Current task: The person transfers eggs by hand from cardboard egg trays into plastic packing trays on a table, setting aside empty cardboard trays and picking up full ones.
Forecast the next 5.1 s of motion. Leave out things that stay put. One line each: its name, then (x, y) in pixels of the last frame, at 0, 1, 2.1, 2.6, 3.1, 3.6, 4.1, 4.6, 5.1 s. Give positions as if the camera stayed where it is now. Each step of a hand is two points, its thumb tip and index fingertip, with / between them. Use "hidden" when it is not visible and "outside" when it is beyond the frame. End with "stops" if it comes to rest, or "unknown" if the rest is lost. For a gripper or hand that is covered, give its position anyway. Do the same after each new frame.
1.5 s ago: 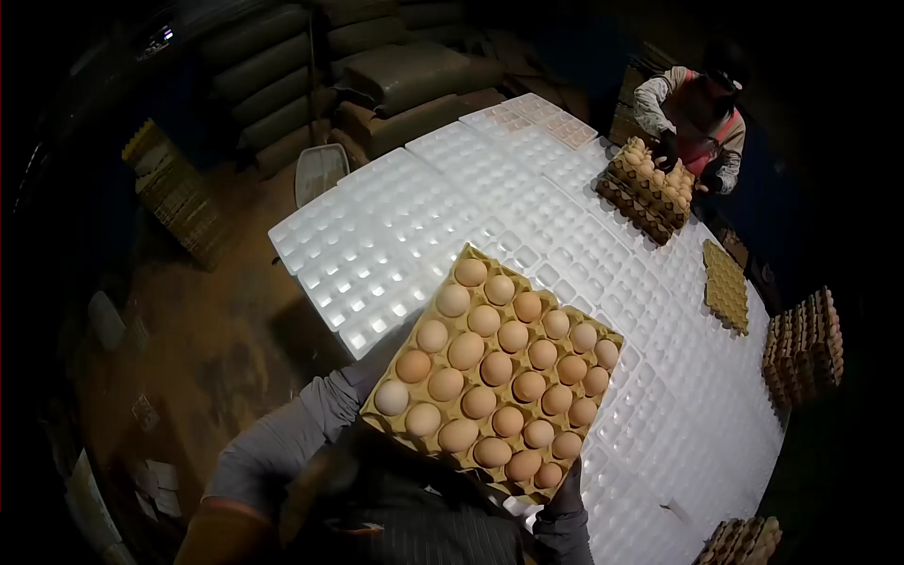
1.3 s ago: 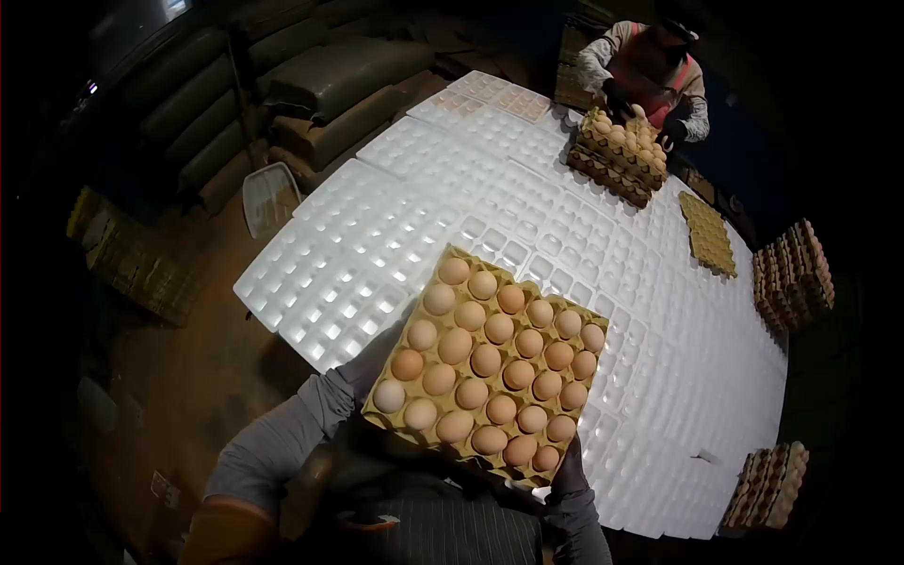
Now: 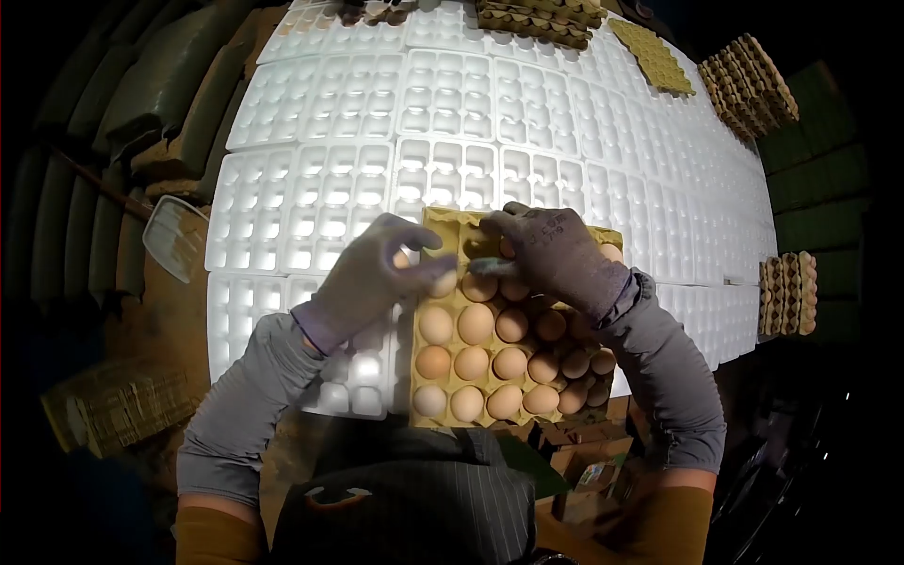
white plastic packing tray: (243, 316) (243, 316) (243, 316) (246, 336) (242, 327) stops
handful of eggs: (405, 260) (423, 298) (226, 382) (228, 365) stops
handful of eggs: (506, 249) (494, 273) (269, 386) (266, 363) stops
handful of eggs: hidden hidden hidden hidden hidden (398, 397) (413, 309) (494, 223) (387, 283)
handful of eggs: hidden hidden hidden hidden hidden (506, 321) (520, 366) (510, 411) (496, 373)
left hand: (439, 267)/(429, 235) (431, 346)/(432, 300) (222, 392)/(221, 373) (234, 351)/(214, 317) (378, 391)/(390, 364) (437, 413)/(427, 378) (447, 344)/(456, 312) (519, 262)/(511, 232) (344, 262)/(415, 270)
right hand: (488, 258)/(495, 237) (482, 338)/(477, 312) (252, 397)/(249, 378) (280, 391)/(277, 379) (403, 460)/(403, 452) (505, 334)/(498, 306) (501, 394)/(501, 356) (516, 439)/(492, 408) (477, 411)/(468, 394)

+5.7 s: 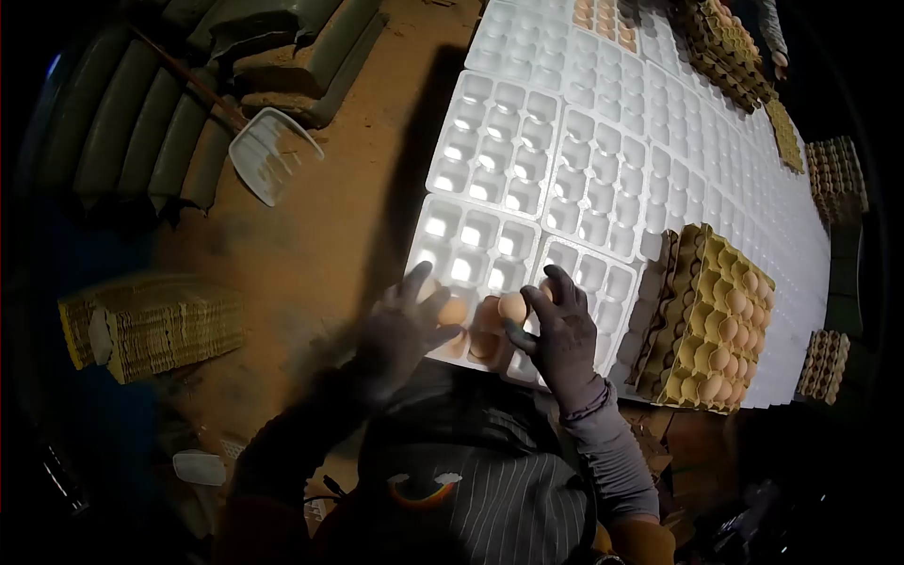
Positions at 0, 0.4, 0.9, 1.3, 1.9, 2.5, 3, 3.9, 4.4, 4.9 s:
handful of eggs: (441, 302) (434, 262) (449, 249) stops
handful of eggs: (523, 302) (475, 280) (512, 263) stops
handful of eggs: hidden hidden hidden hidden (740, 329) (745, 283) (730, 317) (447, 174) (460, 168) (472, 162)
handful of eggs: hidden hidden hidden hidden (767, 282) (798, 297) (767, 284) (497, 194) (503, 191) (509, 188)
left hand: (450, 327)/(441, 294) (445, 260)/(451, 231) (432, 213)/(426, 188) (732, 300)/(742, 282) (751, 332)/(744, 311) (744, 318)/(751, 296) (749, 288)/(734, 305) (463, 174)/(465, 155) (470, 117)/(460, 86) (456, 123)/(441, 110)
right hand: (514, 325)/(525, 291) (472, 273)/(466, 248) (552, 323)/(557, 291) (654, 416)/(666, 397) (787, 291)/(782, 273) (810, 309)/(803, 285) (768, 308)/(774, 286) (494, 200)/(485, 178) (491, 130)/(490, 100) (491, 195)/(495, 169)

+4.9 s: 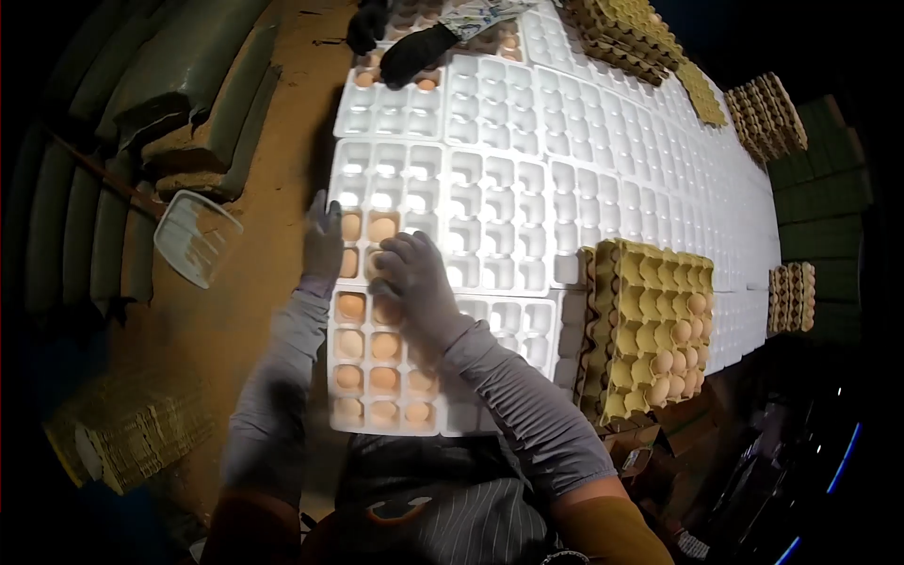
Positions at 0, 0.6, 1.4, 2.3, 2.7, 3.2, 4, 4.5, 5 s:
handful of eggs: hidden hidden (703, 319) (667, 346) (364, 237) (353, 188) (363, 178) stops
handful of eggs: hidden (714, 311) (722, 300) (726, 333) (478, 237) (425, 178) (418, 177) stops
handful of eggs: hidden hidden hidden hidden hidden hidden (690, 361) (705, 365) (694, 393)
handful of eggs: hidden hidden hidden hidden hidden hidden (719, 355) (708, 365) (731, 374)
left hand: (335, 205)/(321, 191) (692, 345)/(701, 320) (726, 332)/(722, 315) (693, 338)/(684, 336) (385, 257)/(356, 234) (365, 183)/(354, 161) (563, 258)/(572, 220) (681, 373)/(688, 340) (677, 403)/(672, 381)
right hand: (378, 283)/(375, 257) (707, 368)/(715, 355) (730, 313)/(721, 295) (757, 318)/(716, 311) (478, 271)/(478, 234) (409, 175)/(402, 154) (509, 417)/(504, 392) (686, 367)/(691, 344) (709, 384)/(710, 372)

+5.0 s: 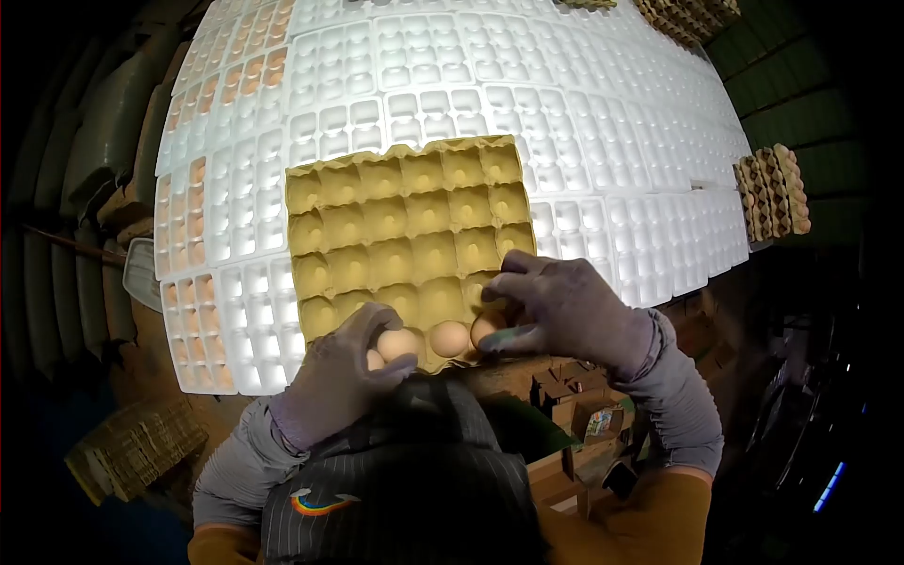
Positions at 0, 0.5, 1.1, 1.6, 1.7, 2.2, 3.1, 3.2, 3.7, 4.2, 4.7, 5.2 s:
yellow cardboard egg tray: (412, 257) (412, 257) (412, 257) (412, 257) (412, 257) (412, 257) (412, 257) (412, 257) (412, 257) (492, 233) (680, 222) (665, 209)
handful of eggs: (390, 349) (446, 327) (331, 356) (131, 203) (149, 182) (141, 132) hidden hidden hidden hidden hidden hidden
handful of eggs: (500, 314) (527, 285) (483, 335) (162, 209) (166, 170) (167, 127) hidden hidden hidden hidden hidden hidden
brown egg: hidden hidden hidden hidden hidden hidden (400, 328) (518, 318) (308, 279) (213, 248) (221, 248) (221, 248)
handful of eggs: hidden hidden hidden hidden hidden hidden hidden hidden hidden hidden (328, 179) (282, 158)
left hand: (410, 367)/(396, 330) (464, 363)/(442, 314) (322, 335)/(369, 330) (152, 205)/(145, 195) (171, 190)/(160, 177) (151, 130)/(153, 119) (209, 227)/(213, 188) (278, 291)/(287, 246) (314, 297)/(292, 246) (232, 246)/(225, 224) (333, 191)/(336, 160) (274, 144)/(296, 144)
right hand: (497, 334)/(505, 312) (533, 299)/(531, 267) (508, 342)/(498, 315) (180, 238)/(189, 203) (175, 191)/(180, 164) (163, 138)/(162, 129) (409, 337)/(397, 288) (523, 342)/(513, 309) (468, 303)/(483, 254) (598, 279)/(592, 267) (698, 271)/(697, 273) (477, 173)/(463, 144)

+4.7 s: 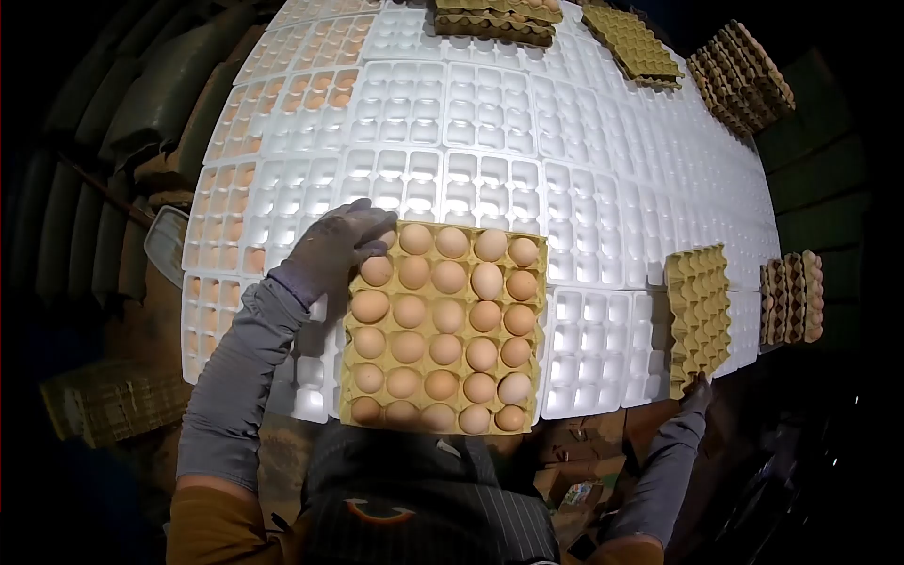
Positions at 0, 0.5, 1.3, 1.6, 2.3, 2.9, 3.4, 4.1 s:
handful of eggs: (381, 237) (338, 213) (362, 228) (375, 263) (325, 396) (255, 285) (259, 313) (266, 313)
handful of eggs: (523, 251) (521, 249) (538, 237) (496, 247) (460, 236) (316, 306) (292, 314) hidden
left hand: (384, 249)/(392, 218) (336, 196)/(356, 196) (371, 250)/(376, 230) (372, 275)/(365, 250) (293, 389)/(326, 380) (257, 308)/(254, 286) (259, 334)/(251, 306) (364, 319)/(374, 288)
right hand: (704, 370)/(703, 371) (524, 261)/(517, 230) (522, 210)/(504, 191) (488, 259)/(499, 235) (458, 241)/(456, 224) (303, 315)/(295, 291) (256, 333)/(243, 305) (394, 322)/(389, 300)

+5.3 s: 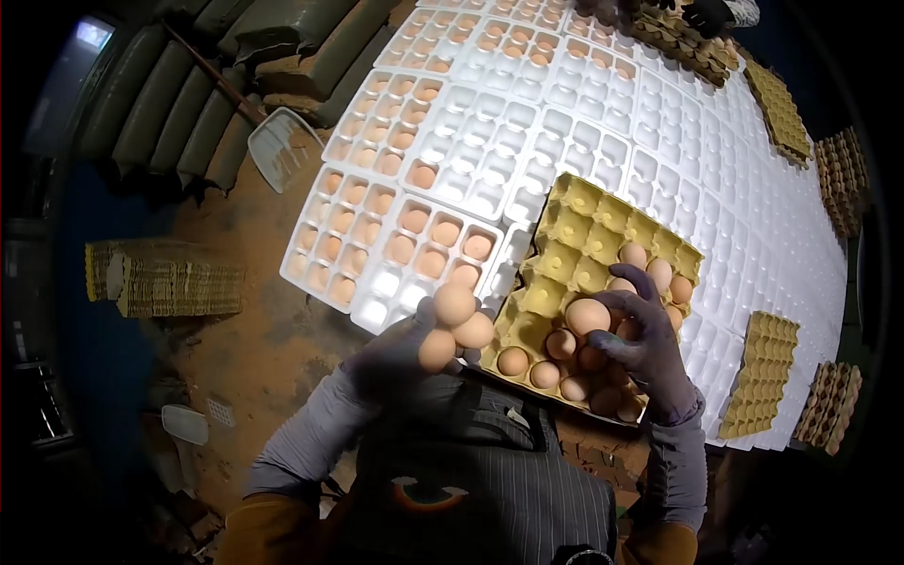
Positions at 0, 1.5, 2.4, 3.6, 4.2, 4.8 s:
handful of eggs: (455, 325) (387, 300) (387, 300) (387, 300) (387, 300) hidden
handful of eggs: (596, 319) (436, 314) (436, 314) (436, 314) (436, 314) hidden
handful of eggs: hidden hidden (617, 249) (433, 185) (448, 170) (448, 170)
handful of eggs: hidden (563, 343) (675, 273) (494, 192) (494, 175) (494, 175)
left hand: (447, 314)/(478, 309) (515, 381)/(533, 358) (635, 288)/(646, 263) (442, 203)/(431, 172) (450, 134)/(456, 105) (612, 284)/(625, 267)
right hand: (585, 347)/(594, 303) (559, 351)/(564, 325) (677, 279)/(681, 275) (477, 213)/(488, 180) (496, 127)/(498, 105) (678, 306)/(688, 277)

